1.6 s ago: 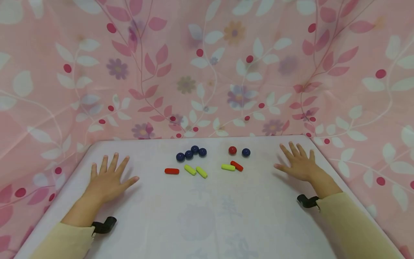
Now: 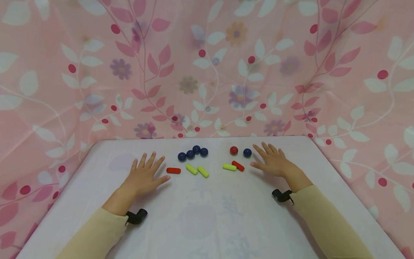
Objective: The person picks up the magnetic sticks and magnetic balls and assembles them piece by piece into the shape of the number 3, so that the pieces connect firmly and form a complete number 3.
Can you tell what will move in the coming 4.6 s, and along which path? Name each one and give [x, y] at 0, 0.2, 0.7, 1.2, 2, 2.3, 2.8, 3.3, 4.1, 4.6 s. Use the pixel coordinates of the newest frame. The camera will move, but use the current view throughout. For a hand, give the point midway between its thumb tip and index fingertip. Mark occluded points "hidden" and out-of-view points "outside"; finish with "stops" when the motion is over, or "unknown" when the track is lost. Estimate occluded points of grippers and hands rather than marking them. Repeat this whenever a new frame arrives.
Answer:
red magnetic stick: [173, 170] [173, 170] [173, 170] [173, 170] [174, 170] [174, 171] [175, 171] [178, 174] [189, 180] [199, 185]
blue magnetic ball: [247, 153] [247, 153] [247, 153] [247, 153] [247, 153] [247, 153] [248, 154] [248, 158] [241, 170] [238, 178]
left hand: [164, 168] [167, 168] [169, 168] [169, 167] [174, 170] [174, 172] [174, 173] [178, 176] [188, 183] [198, 189]
right hand: [252, 155] [250, 155] [248, 154] [247, 152] [243, 152] [244, 153] [245, 154] [245, 158] [238, 171] [236, 179]

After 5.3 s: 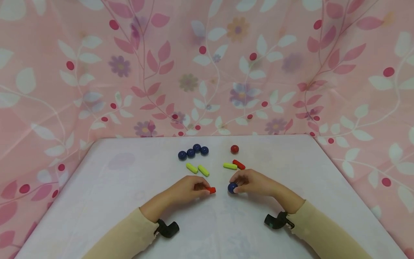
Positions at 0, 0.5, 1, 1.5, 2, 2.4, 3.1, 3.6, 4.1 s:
red magnetic stick: [209, 190] [212, 192] [215, 194] stops
blue magnetic ball: [233, 188] [230, 190] [228, 193] stops
left hand: [209, 193] [212, 195] [215, 197] [215, 197] [215, 197] [215, 196] [203, 179] [188, 158] [181, 151]
right hand: [231, 189] [228, 191] [227, 194] stops

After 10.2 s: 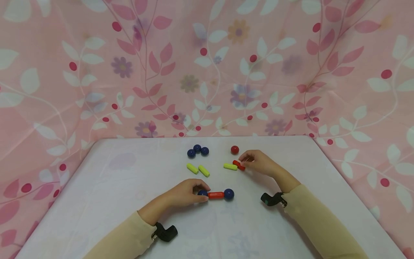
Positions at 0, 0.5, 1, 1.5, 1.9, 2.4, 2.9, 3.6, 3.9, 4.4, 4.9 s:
red magnetic stick: [239, 165] [239, 164] [240, 165] [238, 169] [233, 172] [229, 176] [228, 180] stops
right hand: [239, 164] [237, 166] [239, 166] [237, 170] [232, 174] [228, 177] [226, 178] [226, 181] [229, 177] [237, 160] [238, 149]

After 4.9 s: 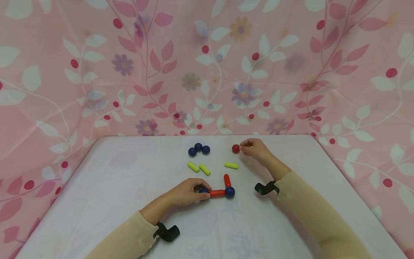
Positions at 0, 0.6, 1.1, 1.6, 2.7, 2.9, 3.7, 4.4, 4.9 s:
red magnetic ball: [236, 149] [236, 148] [235, 149] [236, 153] [232, 168] [232, 168] [229, 168] [228, 170] [229, 172]
right hand: [239, 147] [235, 146] [234, 148] [234, 152] [230, 168] [230, 168] [226, 168] [225, 170] [228, 171]

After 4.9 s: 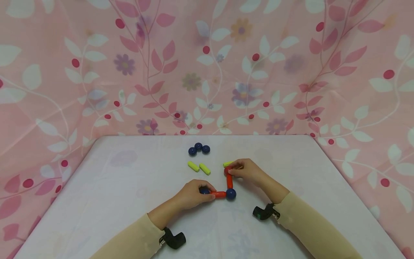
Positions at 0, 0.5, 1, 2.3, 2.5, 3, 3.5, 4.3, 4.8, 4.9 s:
yellow magnetic stick: [228, 164] [228, 164] [228, 164] [228, 164] [228, 164] [228, 164] [228, 164] [231, 162] [230, 156] [230, 155]
left hand: [215, 196] [215, 196] [215, 196] [216, 196] [216, 189] [223, 164] [230, 157] [231, 164] [229, 158] [229, 157]
right hand: [228, 171] [232, 170] [232, 179] [230, 184] stops

